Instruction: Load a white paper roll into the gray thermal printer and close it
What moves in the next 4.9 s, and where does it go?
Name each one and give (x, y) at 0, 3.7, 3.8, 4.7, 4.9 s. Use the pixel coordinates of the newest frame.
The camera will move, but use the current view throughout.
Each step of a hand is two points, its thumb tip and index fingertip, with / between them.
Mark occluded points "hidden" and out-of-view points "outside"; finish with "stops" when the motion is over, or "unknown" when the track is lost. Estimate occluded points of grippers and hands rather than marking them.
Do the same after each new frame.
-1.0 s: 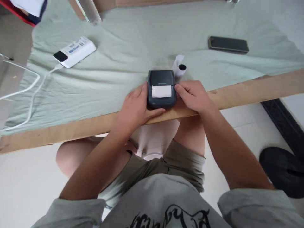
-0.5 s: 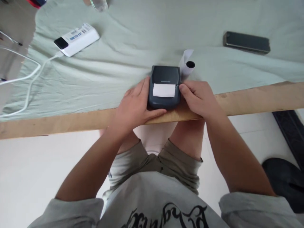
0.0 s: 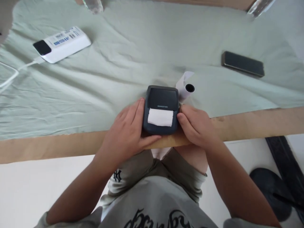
gray thermal printer: (161, 110) (162, 124) stops
white paper roll with narrow core: (161, 117) (219, 97) (217, 97) (218, 95) (218, 95)
white paper roll with wide black core: (185, 89) (185, 89) (185, 89) (188, 107) (188, 108)
left hand: (160, 137)/(147, 98) (160, 156)/(150, 103) stops
right hand: (174, 113)/(182, 122) (203, 105)/(219, 86) (203, 106)/(219, 85) (182, 116)/(179, 99) (182, 116)/(182, 98)

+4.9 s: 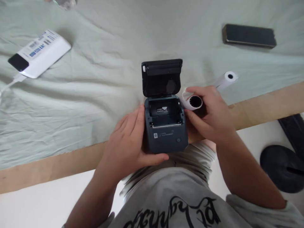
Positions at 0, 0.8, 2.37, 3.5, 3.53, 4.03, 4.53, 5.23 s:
gray thermal printer: (166, 124) (166, 122) (167, 126) (165, 125) (165, 124) (167, 123) (167, 123) (162, 114)
white paper roll with wide black core: (192, 101) (208, 102) hidden (168, 125) (169, 125) (170, 135) stops
left hand: (169, 156)/(149, 101) (170, 155)/(150, 102) (170, 157)/(148, 105) (170, 156)/(167, 130) (171, 157)/(167, 130) (170, 157)/(163, 118) (168, 155)/(151, 109) (165, 143)/(146, 103)
right hand: (186, 111)/(183, 91) (195, 105)/(204, 84) unknown

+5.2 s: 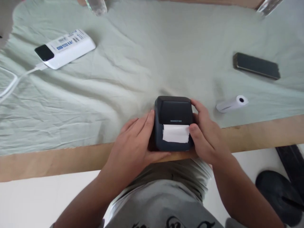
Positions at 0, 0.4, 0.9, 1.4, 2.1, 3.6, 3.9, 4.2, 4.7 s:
white paper roll with narrow core: (232, 104) (232, 104) (232, 104) (174, 114) (233, 102) (197, 108) (177, 106) (175, 119) (175, 121)
white paper roll with wide black core: (176, 133) (176, 133) (176, 133) (174, 115) (288, 106) (264, 99) stops
left hand: (171, 152)/(160, 109) (169, 149)/(158, 111) (170, 148)/(158, 108) (170, 147)/(159, 108) (171, 144)/(158, 108) (169, 148)/(157, 107) (171, 149)/(157, 109) (166, 145)/(170, 117) (164, 144)/(171, 130)
right hand: (187, 124)/(184, 100) (188, 124)/(185, 98) (193, 93)/(200, 87) (180, 114)/(175, 108) (250, 106)/(277, 107) (190, 115)/(192, 105) (180, 108)/(176, 106) (177, 129)/(174, 133) (193, 98)/(198, 69)

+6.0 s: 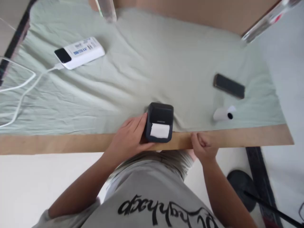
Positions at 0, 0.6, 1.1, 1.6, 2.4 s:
gray thermal printer: (160, 122) (160, 123) (160, 124) (158, 115) (158, 113)
left hand: (153, 140)/(149, 114) (153, 144)/(150, 114) (155, 143)/(151, 109) (152, 136)/(147, 102) (152, 130)/(147, 101)
right hand: (185, 137)/(188, 128) (182, 138)/(185, 129) (174, 129)/(169, 112) (169, 119)/(165, 103) (169, 122)/(169, 100)

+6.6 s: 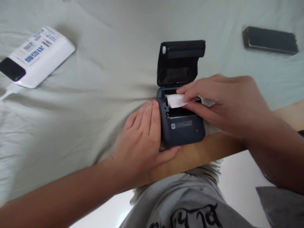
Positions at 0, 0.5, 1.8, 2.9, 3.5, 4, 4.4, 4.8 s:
white paper roll with wide black core: (181, 100) (181, 111) (188, 121) (188, 121) (181, 107) outside (265, 85) (273, 81)
left hand: (178, 142)/(161, 104) (174, 140)/(179, 120) (179, 140)/(158, 105) (179, 142)/(162, 101) stops
right hand: (181, 100)/(180, 106) (198, 88)/(187, 75) (204, 119)/(188, 98) (197, 104)/(189, 93) (183, 105)/(182, 101) (280, 83)/(287, 87) (244, 94)/(277, 72) (209, 102)/(223, 78)

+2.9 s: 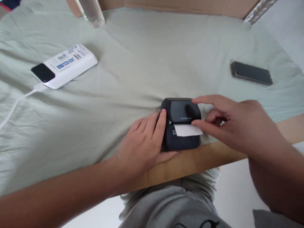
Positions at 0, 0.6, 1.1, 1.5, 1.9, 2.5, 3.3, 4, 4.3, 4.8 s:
white paper roll with narrow core: (209, 108) (209, 108) (209, 108) (209, 108) (219, 106) (207, 109) (183, 119) (184, 128) (188, 132) (187, 132)
white paper roll with wide black core: (187, 130) (182, 117) (279, 107) (248, 106) (248, 103) stops
left hand: (178, 148)/(166, 111) (178, 149)/(166, 110) (177, 146)/(165, 110) (176, 145)/(165, 111) (176, 145)/(165, 111) (177, 146)/(167, 110) (172, 144)/(181, 127) (170, 143)/(173, 136) (175, 143)/(179, 126) (180, 148)/(168, 109)
right hand: (195, 115)/(189, 106) (183, 116)/(182, 112) (259, 105)/(265, 109) (234, 112)/(258, 97) (204, 115)/(216, 97) (197, 113)/(198, 100) (203, 121)/(191, 122) (217, 101)/(204, 80) (190, 117)/(179, 99) (184, 115)/(179, 100)

